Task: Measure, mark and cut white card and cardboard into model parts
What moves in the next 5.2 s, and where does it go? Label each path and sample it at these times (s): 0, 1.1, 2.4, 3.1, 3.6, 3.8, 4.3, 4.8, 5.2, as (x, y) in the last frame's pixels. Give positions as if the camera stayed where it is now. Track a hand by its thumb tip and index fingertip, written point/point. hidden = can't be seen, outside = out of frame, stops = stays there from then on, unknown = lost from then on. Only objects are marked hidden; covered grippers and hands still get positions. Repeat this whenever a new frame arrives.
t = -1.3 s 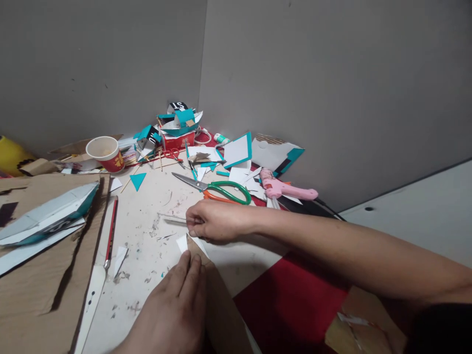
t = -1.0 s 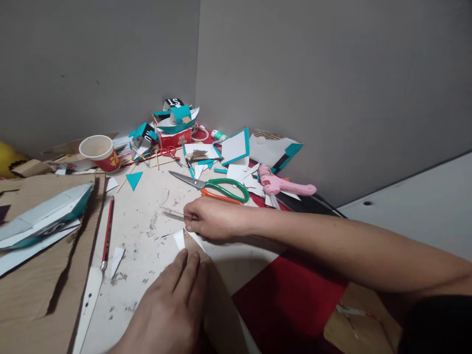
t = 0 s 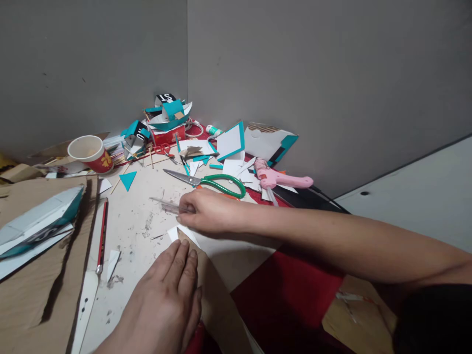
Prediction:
clear plastic ruler: (176, 207) (210, 237) (203, 254) (201, 250) (209, 244) (208, 237) (202, 224) (214, 217) (216, 212)
pointed brown cardboard template with white card: (212, 297) (214, 300) (212, 302) (210, 300) (212, 297) (210, 295) (203, 292) stops
left hand: (197, 283)/(203, 253) (192, 288)/(201, 258) (187, 278)/(194, 258) (190, 278)/(195, 247) (198, 282)/(199, 246) (203, 288)/(201, 250) (203, 295)/(192, 245) (202, 294)/(195, 243) (192, 281)/(197, 253)
right hand: (181, 218)/(185, 219) (211, 250)/(194, 224) (194, 269)/(188, 240) (192, 267)/(186, 239) (202, 257)/(199, 249) (206, 251)/(205, 243) (205, 237)/(194, 220) (206, 227)/(198, 200) (209, 216)/(202, 194)

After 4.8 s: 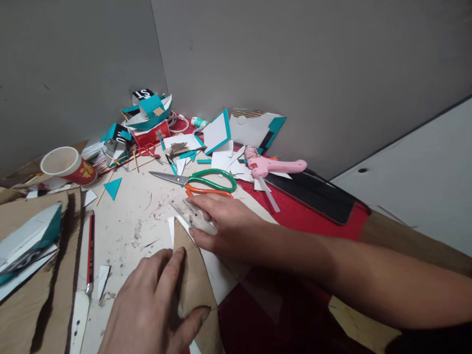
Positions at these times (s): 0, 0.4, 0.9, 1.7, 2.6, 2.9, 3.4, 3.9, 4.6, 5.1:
clear plastic ruler: (201, 220) (203, 214) (205, 230) (204, 234) (226, 311) stops
pointed brown cardboard template with white card: (196, 298) (197, 298) (198, 298) (197, 308) (175, 337) (179, 323) (193, 334) (184, 343) (184, 310) (181, 311)
left hand: (197, 301)/(183, 251) (184, 291)/(186, 261) (186, 289)/(188, 257) (174, 268)/(170, 244) (167, 271)/(159, 282) (154, 263)/(145, 269) (142, 277)/(155, 300) (113, 293)/(148, 289) (148, 248)/(161, 267) (138, 253)/(152, 274)
right hand: (194, 231)/(185, 203) (197, 219)/(188, 196) (193, 238)/(176, 213) (196, 242)/(175, 218) (181, 231)/(177, 223) (159, 267)/(184, 258) (160, 290)/(183, 276) unknown

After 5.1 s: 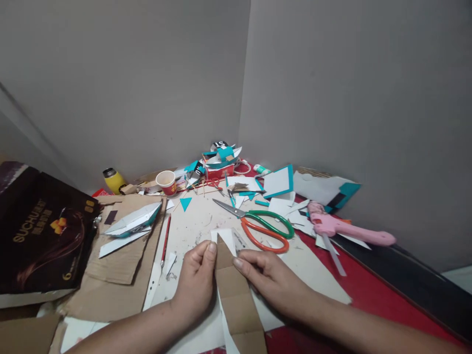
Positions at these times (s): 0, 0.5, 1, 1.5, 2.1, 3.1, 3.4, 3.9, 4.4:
pointed brown cardboard template with white card: (237, 300) (239, 298) (237, 300) (245, 318) (245, 312) (240, 324) (242, 325) (230, 308) (216, 293)
right hand: (232, 259)/(253, 277) (234, 255)/(252, 275) (235, 256)/(253, 271) (236, 257)/(244, 261) (244, 247)/(253, 253) (240, 253)/(244, 260) (242, 251)/(248, 263) (258, 236)/(255, 243) (258, 230)/(256, 231)

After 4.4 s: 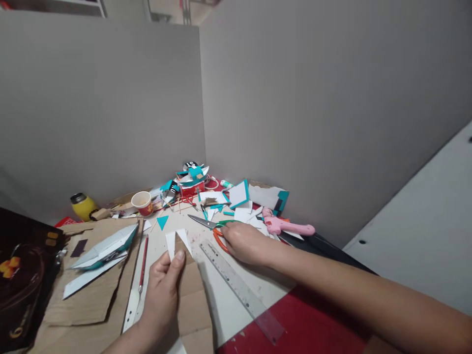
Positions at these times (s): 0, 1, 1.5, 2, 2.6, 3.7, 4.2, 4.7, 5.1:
pointed brown cardboard template with white card: (192, 303) (173, 289) (176, 287) (181, 292) (184, 292) (187, 293) (191, 296) stops
scissors with green and orange handles: (215, 226) (223, 242) (216, 267) (211, 273) (209, 271) hidden (213, 271) stops
left hand: (187, 252)/(191, 248) (162, 239)/(171, 233) (164, 243)/(173, 237) (169, 247)/(175, 236) (171, 246)/(181, 241) (174, 245)/(184, 240) (181, 253)/(194, 252) (182, 252)/(194, 248) (182, 249)/(194, 249)
right hand: (227, 239)/(226, 241) (223, 267)/(225, 261) (228, 300)/(213, 269) (216, 314)/(210, 292) (212, 305)/(211, 299) unknown

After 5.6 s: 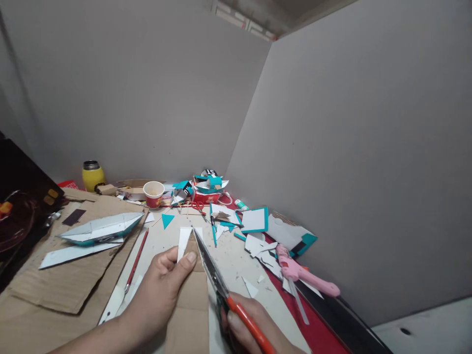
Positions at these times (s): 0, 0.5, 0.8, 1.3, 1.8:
pointed brown cardboard template with white card: (190, 312) (187, 314) (184, 341) (185, 276) (172, 265)
scissors with green and orange handles: (223, 290) (230, 282) (256, 256) (279, 255) (269, 274)
left hand: (201, 251)/(209, 256) (206, 258)/(216, 271) (226, 310)/(217, 333) (198, 259)/(202, 274) (216, 278)/(214, 319)
right hand: (232, 316)/(227, 332) (240, 305)/(231, 320) (239, 285)/(235, 288) (246, 270)/(250, 267) (233, 290)/(235, 284)

